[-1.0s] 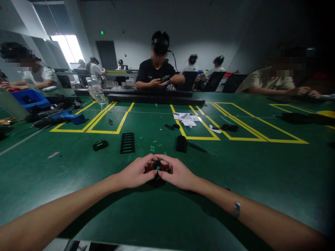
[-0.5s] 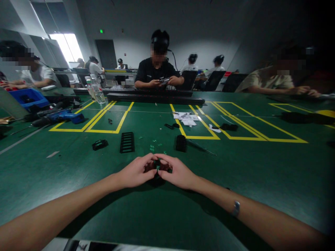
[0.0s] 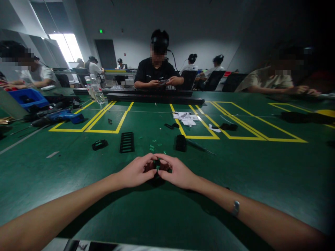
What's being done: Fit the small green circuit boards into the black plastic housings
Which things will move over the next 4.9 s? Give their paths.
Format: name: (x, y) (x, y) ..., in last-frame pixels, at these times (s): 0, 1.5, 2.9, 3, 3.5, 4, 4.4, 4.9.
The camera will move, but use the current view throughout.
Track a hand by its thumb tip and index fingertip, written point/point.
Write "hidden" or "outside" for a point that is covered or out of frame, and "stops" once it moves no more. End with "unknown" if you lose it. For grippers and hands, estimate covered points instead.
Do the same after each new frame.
black plastic housing with green circuit board: (158, 167) (157, 167) (157, 167) (157, 167) (157, 167) (158, 167) (158, 166) (159, 160)
left hand: (156, 172)/(160, 165) (156, 172)/(159, 164) (156, 171)/(160, 164) (156, 172)/(160, 164) (156, 171)/(160, 164) (158, 172)/(161, 165) (157, 171)/(160, 164) (160, 169)/(163, 155)
right hand: (159, 173)/(151, 156) (158, 173)/(150, 157) (159, 173)/(151, 157) (159, 173)/(151, 157) (159, 173)/(151, 156) (159, 173)/(151, 157) (159, 173)/(151, 157) (159, 164)/(155, 150)

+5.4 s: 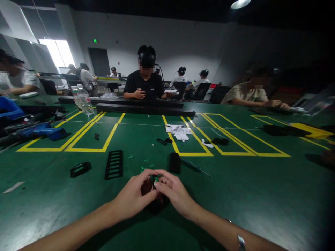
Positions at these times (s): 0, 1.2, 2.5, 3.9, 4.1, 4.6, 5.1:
black plastic housing with green circuit board: (155, 181) (156, 183) (153, 189) (152, 189) (152, 187) stops
left hand: (158, 192)/(160, 177) (156, 196)/(159, 180) (154, 200)/(162, 184) (153, 189)/(157, 182) (152, 186)/(154, 182) (153, 187)/(155, 181) (151, 188)/(157, 179)
right hand: (154, 184)/(150, 174) (154, 185)/(148, 179) (153, 191)/(148, 181) (152, 195)/(148, 179) (151, 195)/(148, 181) (155, 185)/(151, 182) (154, 188)/(148, 181)

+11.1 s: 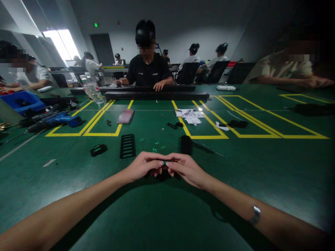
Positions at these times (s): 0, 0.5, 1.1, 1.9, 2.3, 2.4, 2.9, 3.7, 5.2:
left hand: (163, 163)/(170, 159) (163, 164)/(170, 159) (163, 163)/(171, 158) (169, 170)/(170, 156) (170, 173)/(167, 159) (170, 174)/(167, 159) (169, 170)/(166, 162) (168, 171)/(165, 164) (167, 173)/(164, 165)
right hand: (167, 165)/(163, 162) (167, 165)/(164, 163) (168, 165)/(164, 163) (170, 157)/(165, 158) (167, 163)/(160, 157) stops

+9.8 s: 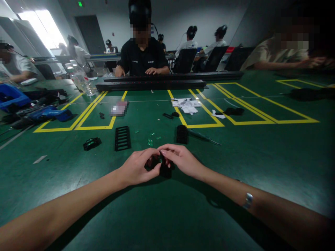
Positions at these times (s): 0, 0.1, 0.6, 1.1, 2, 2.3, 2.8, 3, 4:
black plastic housing with green circuit board: (162, 160) (162, 160) (162, 160) (162, 160) (162, 154) stops
left hand: (160, 165)/(162, 156) (160, 165)/(161, 156) (160, 166)/(161, 156) (160, 167)/(162, 157) (126, 115)/(127, 115) (118, 101)/(117, 99) (122, 105)/(121, 103) (120, 104)/(120, 101) unknown
right hand: (161, 152)/(156, 153) (161, 152)/(156, 153) (160, 155)/(156, 153) (160, 160)/(157, 154) stops

